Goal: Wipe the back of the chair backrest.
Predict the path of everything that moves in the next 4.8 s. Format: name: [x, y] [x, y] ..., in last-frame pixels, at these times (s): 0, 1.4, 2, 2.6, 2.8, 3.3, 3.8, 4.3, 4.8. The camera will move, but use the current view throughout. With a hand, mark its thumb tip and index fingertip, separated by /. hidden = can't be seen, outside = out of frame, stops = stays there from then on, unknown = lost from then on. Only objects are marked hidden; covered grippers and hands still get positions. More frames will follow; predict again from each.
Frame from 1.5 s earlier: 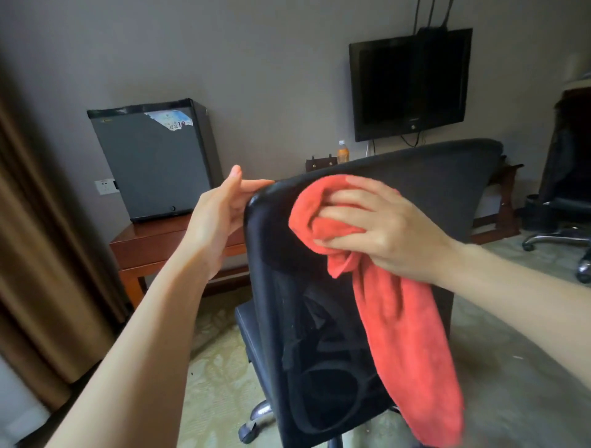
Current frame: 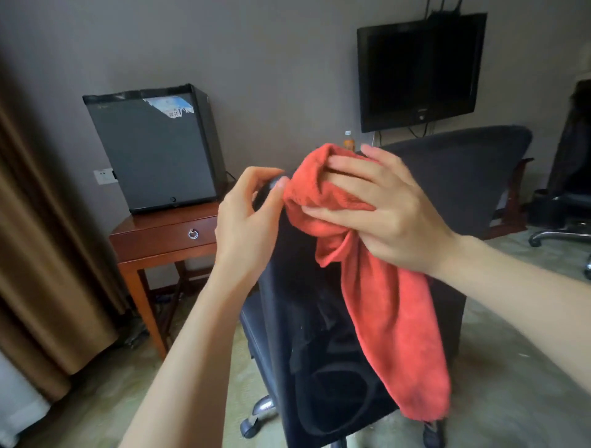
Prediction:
red cloth: [379, 277] [360, 264] [378, 337] [390, 244] [355, 272] [394, 330] [416, 267] [361, 289] [400, 291]
black office chair: [356, 291] [353, 280] [360, 267] [346, 278] [345, 268] [344, 266] [329, 284] [328, 270] [327, 274]
left hand: [287, 180]/[290, 175] [226, 214]/[205, 174] [310, 254]/[259, 201] [284, 248]/[231, 200] [285, 249]/[231, 199] [279, 256]/[232, 200] [248, 246]/[209, 200] [302, 259]/[256, 208] [296, 259]/[253, 210]
right hand: [348, 194]/[309, 199] [345, 188]/[307, 177] [327, 297]/[318, 304] [354, 184]/[341, 195] [338, 211]/[307, 210] [353, 291]/[345, 299] [382, 214]/[380, 225] [355, 248]/[334, 242] unknown

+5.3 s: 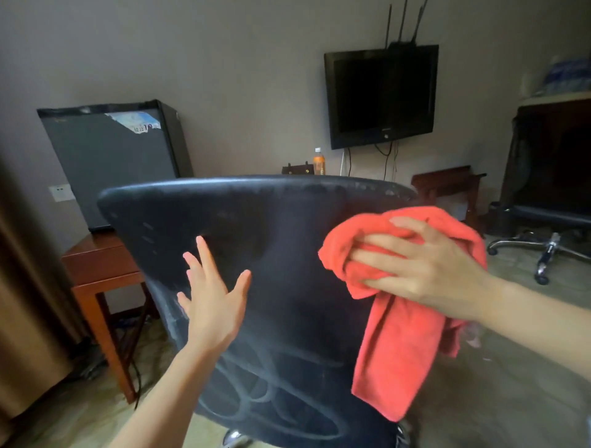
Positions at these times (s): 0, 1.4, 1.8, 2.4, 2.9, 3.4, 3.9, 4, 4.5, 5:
red cloth: [399, 309] [432, 396] [426, 371] [390, 377] [475, 324] [408, 243] [457, 334] [470, 339] [398, 275] [427, 337]
black office chair: [282, 305] [299, 309] [299, 309] [299, 309] [299, 309] [289, 285] [298, 298] [299, 300] [296, 289] [301, 300]
left hand: [246, 267]/[195, 231] [391, 354]/[393, 285] [368, 287]/[361, 290] [374, 280]/[380, 260] [324, 281]/[283, 221] [297, 283]/[248, 232] [297, 284]/[255, 231] [299, 285]/[256, 232] [293, 288]/[254, 232] [305, 296]/[271, 235]
right hand: [369, 273]/[354, 271] [440, 366]/[411, 354] [421, 324]/[405, 306] [414, 357]/[420, 303] [469, 269]/[528, 226] [384, 240]/[368, 227] [437, 283]/[404, 277] [446, 280]/[416, 272] [376, 212]/[354, 205] [406, 287]/[370, 288]

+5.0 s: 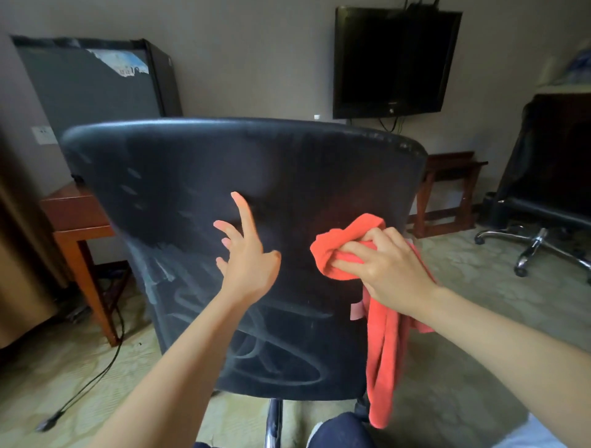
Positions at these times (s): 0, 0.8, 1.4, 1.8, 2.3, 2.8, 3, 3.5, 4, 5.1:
red cloth: [380, 305] [295, 219] [355, 304] [393, 316] [270, 266] [336, 317] [347, 324] [279, 234] [296, 304] [249, 296]
black office chair: [254, 254] [257, 254] [263, 252] [256, 262] [258, 251] [254, 244] [249, 253] [265, 250] [266, 238] [256, 233]
left hand: [268, 254]/[237, 190] [241, 243]/[210, 171] [213, 249]/[203, 176] [207, 261]/[216, 184] [203, 261]/[190, 187] [222, 258]/[200, 189] [230, 266]/[222, 196] [183, 208]/[132, 197] [181, 210]/[172, 218] [169, 205]/[172, 213]
right hand: [370, 256]/[334, 254] [286, 152]/[272, 116] [341, 270]/[307, 265] [380, 274]/[348, 277] [264, 222]/[234, 215] [318, 291]/[288, 296] [341, 303]/[314, 310] [275, 201]/[242, 191] [289, 278]/[262, 275] [241, 259]/[214, 261]

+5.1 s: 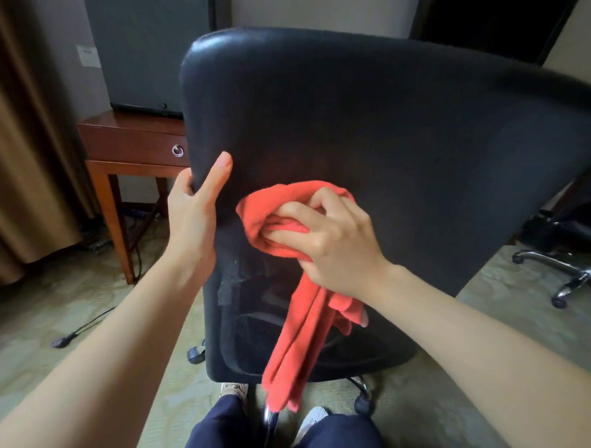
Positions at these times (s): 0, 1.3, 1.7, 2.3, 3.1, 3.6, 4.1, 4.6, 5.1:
red cloth: [303, 282] [335, 239] [340, 310] [391, 272] [318, 347] [404, 349] [374, 302] [280, 352] [413, 350]
black office chair: [346, 208] [379, 227] [385, 228] [389, 243] [388, 232] [395, 247] [386, 221] [391, 233] [390, 226]
left hand: [232, 147]/[228, 160] [234, 183]/[276, 191] [293, 211]/[297, 199] [241, 203]/[286, 202] [298, 224]/[288, 206] [298, 219]/[286, 214] [296, 220]/[288, 222] stops
right hand: [300, 234]/[269, 230] [336, 193]/[366, 136] [317, 278]/[286, 268] [384, 222]/[378, 186] [313, 325]/[280, 311] [415, 280]/[434, 243] [388, 261]/[418, 243] [274, 321]/[279, 281] [439, 274]/[473, 258]

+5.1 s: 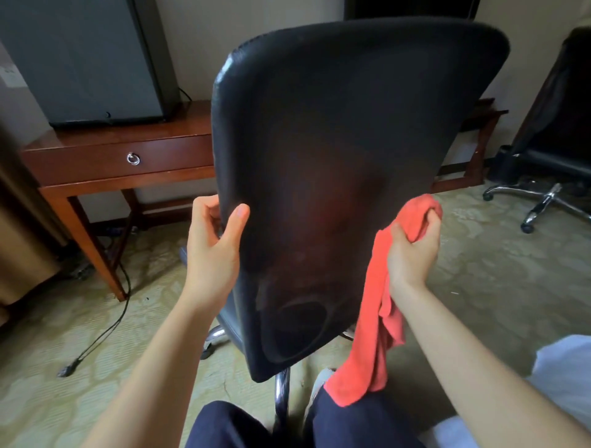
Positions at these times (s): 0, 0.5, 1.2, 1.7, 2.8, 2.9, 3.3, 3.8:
red cloth: [380, 296] [326, 279] [260, 375] [278, 296] [310, 243] [281, 226] [263, 288] [353, 293]
black office chair: [328, 189] [330, 182] [334, 193] [313, 184] [301, 191] [300, 187] [283, 175] [285, 181]
left hand: [240, 202]/[235, 204] [243, 204]/[240, 210] [244, 204]/[233, 212] [241, 208]/[212, 236] [180, 227]/[175, 213] [197, 260]/[166, 227] [207, 297]/[156, 240] [191, 294]/[140, 233]
right hand: [392, 224]/[419, 203] [315, 260]/[328, 237] [262, 356]/[250, 329] [268, 273]/[259, 270] [308, 211]/[284, 189] [264, 212]/[227, 177] [260, 263]/[240, 261] [331, 295]/[331, 299]

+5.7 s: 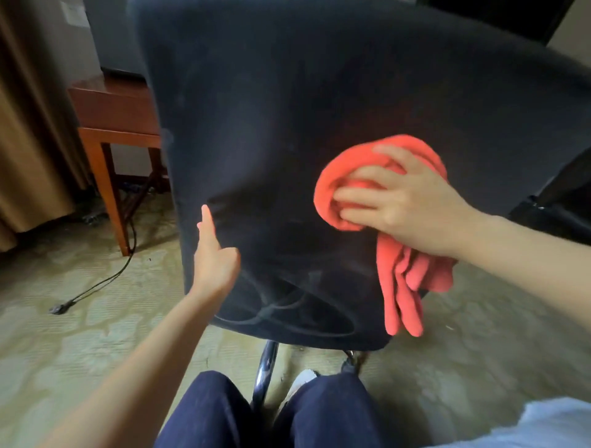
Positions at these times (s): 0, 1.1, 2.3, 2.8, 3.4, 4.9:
red cloth: [388, 222] [345, 295] [358, 277] [426, 287] [373, 252] [423, 278]
left hand: [225, 252]/[198, 199] [245, 243]/[222, 191] [304, 190]/[230, 187] [300, 184]/[219, 181] [311, 179]/[236, 178] [314, 178]/[236, 179]
right hand: [358, 199]/[352, 211] [332, 284]/[338, 291] [354, 243]/[326, 241] [423, 256]/[399, 260] [369, 222]/[349, 193] [418, 248]/[401, 232]

